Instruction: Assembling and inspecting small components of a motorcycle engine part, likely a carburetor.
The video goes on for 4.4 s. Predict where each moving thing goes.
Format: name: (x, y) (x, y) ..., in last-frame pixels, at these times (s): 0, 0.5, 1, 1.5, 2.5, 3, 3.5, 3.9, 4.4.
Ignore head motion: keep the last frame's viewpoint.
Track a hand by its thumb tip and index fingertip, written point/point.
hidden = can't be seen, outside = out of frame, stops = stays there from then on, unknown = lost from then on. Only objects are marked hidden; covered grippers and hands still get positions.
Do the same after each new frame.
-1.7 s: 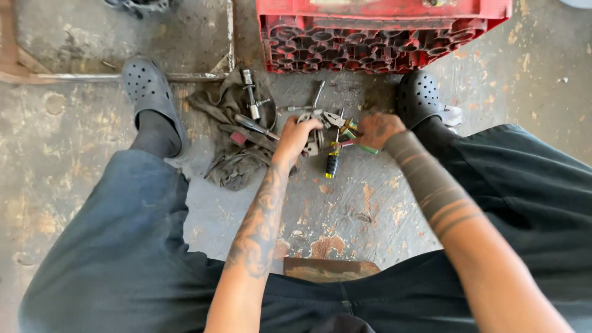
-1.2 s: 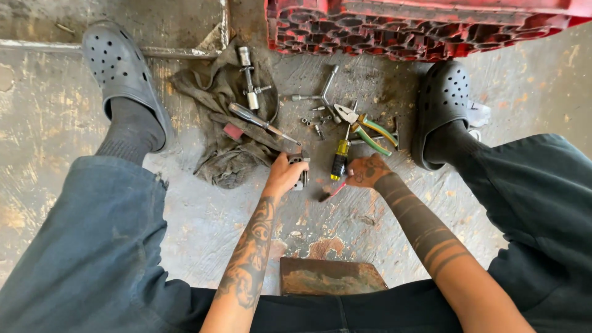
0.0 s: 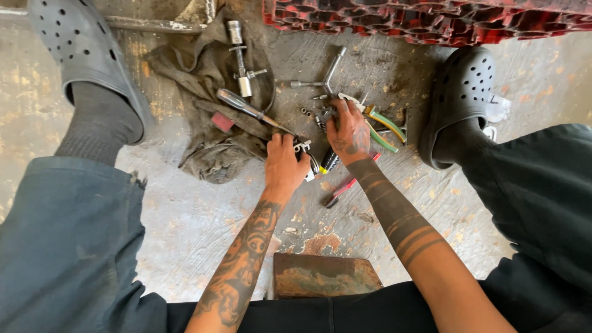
silver metal gear selector housing with round disc: (306, 160) (305, 169) (305, 169) (305, 169) (305, 169) (305, 169) (299, 155) (306, 164) (364, 197)
small metal lever piece: hidden hidden (317, 118) (323, 118) (335, 117) (339, 121) (338, 118) (334, 112) (474, 103)
left hand: (305, 157)/(293, 142) (311, 143)/(302, 121) (318, 124)/(324, 114) (307, 117)/(305, 113) (344, 127)/(339, 118) (322, 145)/(304, 119) (310, 159)/(282, 144) (313, 158)/(296, 146) (367, 146)/(351, 91)
right hand: (331, 122)/(332, 104) (328, 120)/(328, 110) (321, 126)/(318, 117) (327, 122)/(324, 111) (344, 111)/(345, 111) (343, 111)/(342, 109) (344, 115)/(343, 111) (345, 107)/(346, 99) (528, 85)/(537, 50)

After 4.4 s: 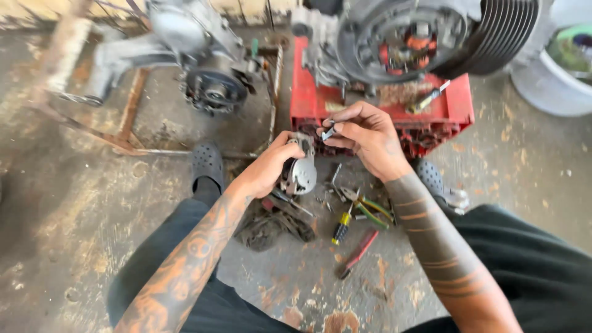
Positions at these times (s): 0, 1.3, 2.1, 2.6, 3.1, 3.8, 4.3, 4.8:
silver metal gear selector housing with round disc: (300, 167) (308, 136) (313, 140) (315, 143) (315, 143) (306, 136) (308, 137) (308, 142)
small metal lever piece: (327, 133) (309, 115) (303, 108) (307, 112) (306, 121) (302, 118) (311, 125) (314, 131)
left hand: (303, 155)/(304, 145) (300, 125)/(308, 108) (311, 128)/(314, 114) (306, 132)/(314, 117) (299, 124)/(318, 114) (294, 126)/(306, 109) (294, 129)/(307, 110) (297, 136)/(304, 113)
right hand: (338, 126)/(338, 118) (316, 109)/(314, 102) (321, 108)/(312, 111) (325, 109)/(313, 113) (325, 129)/(316, 127) (322, 130)/(313, 128) (347, 96)/(337, 95) (342, 93)/(353, 95)

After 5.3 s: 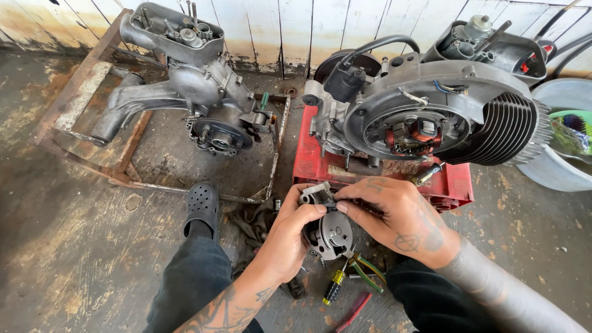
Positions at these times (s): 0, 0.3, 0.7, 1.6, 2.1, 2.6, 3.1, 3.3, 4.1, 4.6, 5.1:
silver metal gear selector housing with round disc: (327, 223) (328, 225) (332, 229) (336, 233) (338, 238) (345, 242) (341, 234) (343, 234) (342, 227) (343, 229) (332, 243)
small metal lever piece: (330, 206) (331, 211) (331, 213) (337, 218) (341, 221) (346, 228) (340, 218) (343, 221) (341, 220) (340, 221) (332, 227)
left hand: (316, 210)/(324, 190) (318, 215)/(324, 194) (320, 216)/(327, 196) (328, 227)/(335, 198) (329, 225)/(339, 201) (332, 231)/(345, 204) (328, 222)/(336, 191) (331, 228)/(336, 192) (343, 236)/(338, 187) (338, 235)/(342, 191) (317, 245)/(338, 200)
right hand: (346, 211)/(341, 197) (347, 217)/(342, 204) (345, 217)/(339, 212) (349, 218)/(348, 207) (354, 217)/(356, 208) (366, 215)/(362, 206) (372, 215)/(356, 206) (356, 231)/(350, 214) (355, 224)/(350, 217) (356, 227)/(349, 214) (384, 207)/(367, 196)

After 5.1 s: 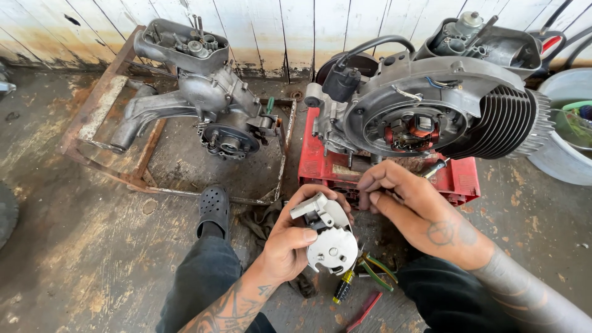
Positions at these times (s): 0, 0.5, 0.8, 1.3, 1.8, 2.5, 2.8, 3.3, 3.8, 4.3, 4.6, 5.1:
silver metal gear selector housing with round disc: (326, 236) (331, 246) (330, 235) (335, 225) (337, 227) (326, 221) (323, 220) (323, 221) (332, 223) (332, 225) (327, 218) (335, 248)
small metal lever piece: (326, 220) (331, 233) (328, 218) (331, 207) hidden hidden hidden hidden hidden hidden hidden hidden
small metal screw: hidden hidden hidden (352, 199) (347, 201) (340, 203) (339, 205) (338, 209) (336, 207) (334, 205) hidden hidden
left hand: (311, 238)/(332, 195) (318, 250)/(337, 209) (314, 235)/(333, 194) (323, 216)/(336, 188) (328, 222)/(334, 189) (335, 226)/(325, 185) (337, 228)/(325, 186) (336, 225)/(324, 187) (315, 220)/(331, 189) (314, 214)/(328, 195) (316, 205)/(325, 201) (344, 252)/(338, 220)
right hand: (377, 200)/(360, 190) (374, 205)/(366, 196) (376, 205)/(377, 186) (366, 201)/(371, 182) (359, 217)/(350, 205) (359, 216)/(352, 207) (353, 216)/(353, 208) (347, 215)/(342, 200) (343, 206)/(335, 192) (346, 212)/(338, 200) (343, 201)/(341, 190) (352, 229)/(355, 234)

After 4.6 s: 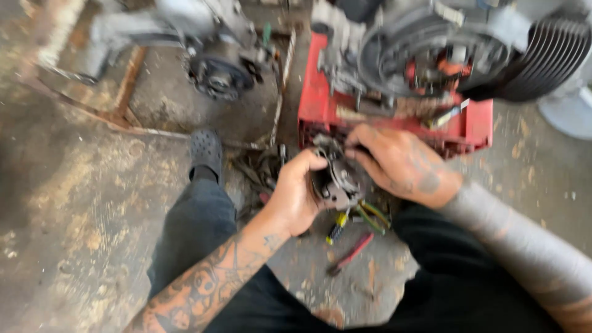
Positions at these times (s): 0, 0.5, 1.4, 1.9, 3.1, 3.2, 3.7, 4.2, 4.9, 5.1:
silver metal gear selector housing with round disc: (335, 176) (343, 208) (246, 208) (216, 210) (233, 167) (250, 159) (304, 128) (334, 125) (338, 135) (338, 137)
large screwdriver with translucent handle: hidden hidden (287, 214) (286, 198) (372, 126) (412, 110) (500, 86) (529, 97) (508, 114) (510, 116)
small metal lever piece: hidden hidden hidden hidden hidden hidden (321, 108) (348, 107) (352, 117) (352, 119)
left hand: (323, 161)/(332, 157) (355, 213)/(348, 178) (248, 198)/(248, 192) (195, 195)/(213, 193) (212, 152)/(234, 131) (231, 147)/(250, 119) (305, 112)/(310, 89) (331, 108)/(344, 93) (336, 120)/(347, 103) (336, 120)/(348, 104)
right hand: (355, 158)/(354, 145) (365, 188)/(368, 193) (296, 207)/(299, 210) (293, 210)/(297, 193) (392, 134)/(374, 121) (432, 120)/(411, 98) (460, 111)/(487, 67) (485, 126)/(510, 77) (492, 119)/(489, 96) (493, 120)/(491, 97)

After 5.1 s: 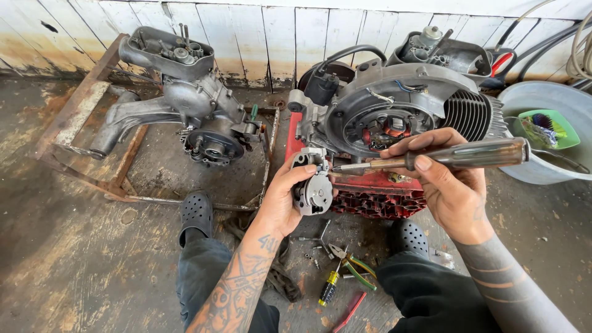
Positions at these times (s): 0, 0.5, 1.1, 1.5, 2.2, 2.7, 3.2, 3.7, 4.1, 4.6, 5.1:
silver metal gear selector housing with round disc: (313, 183) (296, 198) (263, 207) (270, 198) (289, 193) (294, 193) (294, 194) (281, 195) (264, 198) (258, 193) (260, 189)
large screwdriver with translucent handle: (430, 160) (415, 180) (440, 215) (400, 195) (405, 149) (397, 156) (394, 159) (382, 174) (360, 175) (353, 173) (354, 174)
small metal lever piece: (323, 168) (311, 186) (276, 192) (282, 185) (299, 177) (304, 178) (303, 180) (293, 179) (277, 182) hidden hidden
left hand: (310, 170)/(319, 157) (298, 189)/(304, 173) (259, 195)/(269, 184) (267, 189)/(277, 178) (282, 179)/(292, 167) (288, 178)/(299, 168) (289, 180)/(299, 169) (280, 184)/(282, 165) (265, 189)/(265, 166) (261, 184)/(259, 162) (266, 183)/(262, 160)
right hand: (422, 163)/(417, 147) (446, 168)/(430, 157) (462, 212)/(445, 202) (404, 185)/(397, 173) (452, 139)/(479, 106) (441, 144)/(470, 114) (438, 150)/(469, 119) (419, 160)/(431, 145) (415, 180)/(413, 137) (404, 181)/(398, 137) (406, 177)/(399, 135)

